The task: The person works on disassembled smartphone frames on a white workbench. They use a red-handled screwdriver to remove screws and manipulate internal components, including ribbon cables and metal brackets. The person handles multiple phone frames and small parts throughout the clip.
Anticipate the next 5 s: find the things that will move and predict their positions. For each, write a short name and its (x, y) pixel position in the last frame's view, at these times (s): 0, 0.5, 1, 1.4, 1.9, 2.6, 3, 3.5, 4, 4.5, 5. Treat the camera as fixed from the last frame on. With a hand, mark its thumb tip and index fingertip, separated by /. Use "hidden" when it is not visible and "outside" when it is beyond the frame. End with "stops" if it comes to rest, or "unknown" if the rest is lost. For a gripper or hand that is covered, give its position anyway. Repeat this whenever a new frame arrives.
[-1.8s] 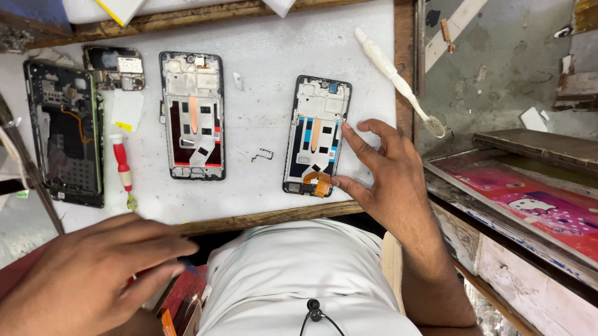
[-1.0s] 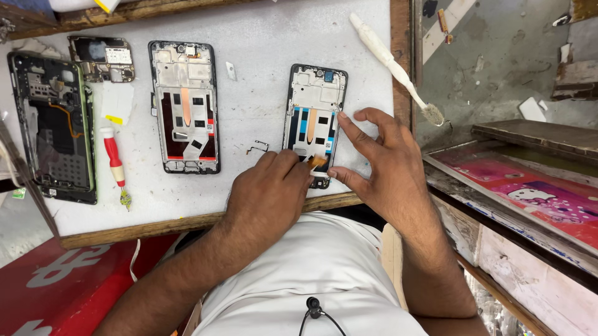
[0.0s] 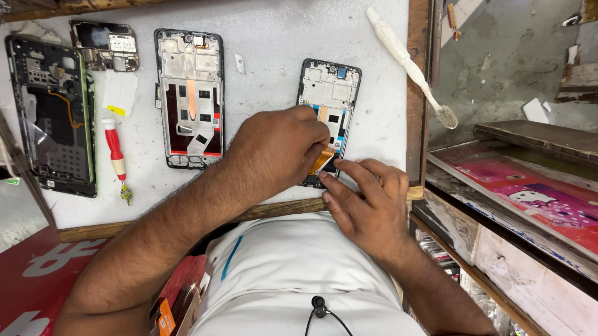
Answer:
orange ribbon cable: (322, 161) (327, 152) (328, 142) (328, 140) (328, 147) (328, 150) (328, 152) (325, 144) stops
left hand: (318, 149)/(314, 144) (334, 133)/(330, 121) (338, 115)/(335, 107) (337, 113)/(327, 109) (337, 113)/(327, 107) (330, 117)/(328, 107) (327, 117)/(334, 98) (283, 270)/(298, 241) (217, 254)/(214, 241) (229, 269)/(235, 243) (255, 242)/(256, 222)
right hand: (327, 196)/(326, 177) (325, 192)/(324, 167) (323, 192)/(328, 160) (327, 192)/(326, 162) (317, 194)/(330, 159) (321, 175)/(336, 141) (339, 168)/(337, 142) (368, 167)/(360, 150) (361, 146)/(367, 124) (331, 146)/(335, 150) (365, 106)/(354, 94)

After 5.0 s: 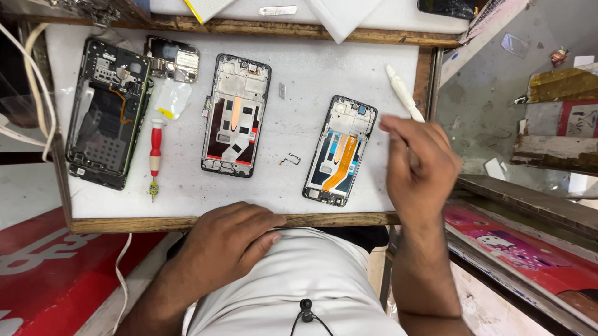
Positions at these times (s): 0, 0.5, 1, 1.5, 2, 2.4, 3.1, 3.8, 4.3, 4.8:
white glue tube with green nozzle: hidden hidden hidden hidden hidden hidden outside (308, 236) (302, 212) (337, 186)
small glue tube cap: hidden hidden hidden hidden hidden hidden hidden (369, 252) (427, 252) hidden
left hand: (279, 241)/(280, 223) (329, 214)/(335, 184) (321, 211)/(332, 183) (324, 205)/(343, 167) (322, 211)/(336, 178) (327, 202)/(336, 174) (300, 185)/(306, 169) (303, 249)/(303, 225) (295, 217)/(294, 193) (319, 192)/(339, 167)
right hand: (390, 132)/(385, 121) (356, 196)/(350, 173) (350, 177)/(349, 154) (357, 180)/(350, 154) (354, 173)/(352, 148) (393, 170)/(402, 141) outside (343, 241)/(349, 237) (419, 234)/(419, 237) (479, 216)/(475, 225)

